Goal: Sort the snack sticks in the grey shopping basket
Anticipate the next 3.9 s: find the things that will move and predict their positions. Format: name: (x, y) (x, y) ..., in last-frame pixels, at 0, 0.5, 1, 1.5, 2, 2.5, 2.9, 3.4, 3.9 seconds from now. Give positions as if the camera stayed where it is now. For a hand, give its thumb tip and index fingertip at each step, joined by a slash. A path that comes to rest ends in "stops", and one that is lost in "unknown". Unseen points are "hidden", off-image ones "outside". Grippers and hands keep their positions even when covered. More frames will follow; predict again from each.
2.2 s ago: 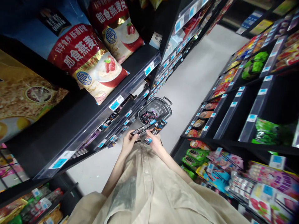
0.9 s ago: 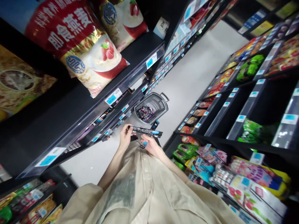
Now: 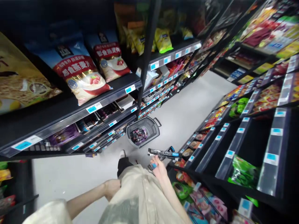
black and blue snack stick: (164, 154) (175, 163) (137, 146) (108, 133) (91, 123) (94, 123) (95, 122) (96, 122) hidden
black and blue snack stick: (161, 159) (173, 168) (141, 152) (122, 138) (146, 151) (145, 149) (144, 152) (144, 149) (140, 146)
left hand: (122, 204)/(114, 200) (131, 203)/(131, 201) (127, 159)/(132, 153) (105, 139)/(106, 134) (89, 122)/(87, 123) unknown
right hand: (155, 155)/(157, 160) (166, 169)/(169, 172) (134, 157)/(137, 155) (115, 141)/(118, 142) (140, 147)/(142, 149) (139, 146)/(141, 148) (138, 148)/(140, 150) (140, 146)/(141, 148) (142, 142)/(141, 144)

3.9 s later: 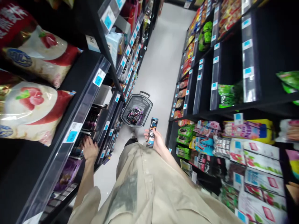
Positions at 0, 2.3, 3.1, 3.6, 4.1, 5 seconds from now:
black and blue snack stick: (152, 133) (167, 158) (140, 186) (142, 178) (149, 161) (154, 141)
left hand: (95, 143)/(89, 137) (171, 161)/(165, 156) (140, 191)/(141, 185) (142, 184)/(141, 180) (152, 163)/(146, 160) (162, 144)/(156, 141)
right hand: (152, 128)/(151, 130) (176, 168)/(175, 165) (144, 189)/(150, 187) (145, 182)/(149, 181) (151, 162)/(157, 161) (159, 141)/(158, 143)

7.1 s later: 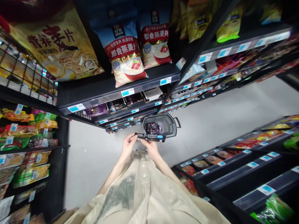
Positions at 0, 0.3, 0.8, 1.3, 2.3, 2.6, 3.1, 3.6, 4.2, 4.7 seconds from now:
black and blue snack stick: (150, 137) (151, 138) (159, 140) (167, 150) (150, 132) (138, 128) (139, 122) (145, 119) (145, 117) (152, 123)
left hand: (138, 135)/(139, 135) (139, 136)/(138, 136) (148, 139)/(145, 140) (155, 146)/(153, 147) (147, 140)/(145, 138) (136, 135)/(136, 130) (134, 127)/(139, 122) (138, 123)/(141, 121) (143, 123)/(144, 124) (146, 121)/(145, 119)
right hand: (141, 140)/(142, 139) (142, 141)/(142, 139) (148, 144)/(148, 138) (159, 153)/(158, 148) (152, 130)/(152, 138) (141, 127)/(139, 133) (141, 123)/(141, 125) (145, 119)/(144, 121) (146, 120)/(147, 121) (150, 126)/(152, 127)

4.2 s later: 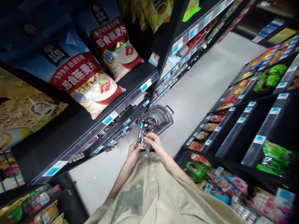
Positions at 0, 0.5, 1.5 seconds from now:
black and blue snack stick: (142, 134) (152, 137) hidden
left hand: (143, 144)/(144, 141) (146, 140)/(143, 136) (103, 134)/(101, 131)
right hand: (144, 137)/(146, 137) (151, 141)/(154, 140) (152, 145)/(151, 142)

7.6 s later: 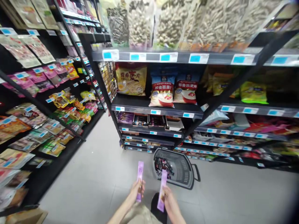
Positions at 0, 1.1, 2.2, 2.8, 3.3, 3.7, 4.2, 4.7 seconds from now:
purple snack stick: (140, 180) (161, 189) (171, 206) (168, 203) (165, 202) (167, 198) (171, 206) (169, 203)
purple snack stick: hidden (171, 188) (182, 203) (182, 200) (182, 205) (182, 212) (185, 211) (183, 211)
left hand: (141, 179)/(145, 184) (168, 193)/(163, 190) (186, 214)/(177, 211) (182, 209)/(172, 205) (168, 196)/(167, 195) (169, 193)/(171, 192) (176, 211)/(170, 203) (173, 210)/(166, 202)

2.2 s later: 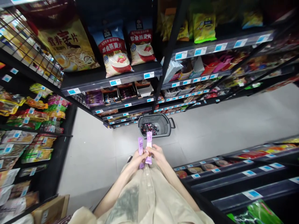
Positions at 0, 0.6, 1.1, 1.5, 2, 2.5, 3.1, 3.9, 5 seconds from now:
purple snack stick: (141, 152) (138, 152) (135, 152) (136, 149) (140, 153) (139, 152) (143, 150) (145, 155) (146, 150)
purple snack stick: (149, 147) (147, 146) (147, 149) (147, 153) (150, 151) (148, 152) (151, 151) (151, 153) (153, 149)
left hand: (149, 153)/(146, 154) (146, 151)/(142, 151) (136, 148)/(136, 147) (136, 145)/(139, 144) (141, 154)/(140, 151) (141, 154)/(138, 152) (141, 154)/(139, 151) (144, 157)/(144, 155) (148, 160)/(145, 160)
right hand: (146, 148)/(149, 147) (145, 150)/(145, 148) (145, 152)/(145, 152) (139, 155)/(141, 153) (140, 155)/(144, 153) (139, 156)/(141, 153) (142, 153)/(144, 154) (143, 154)/(145, 158) (145, 150)/(144, 151)

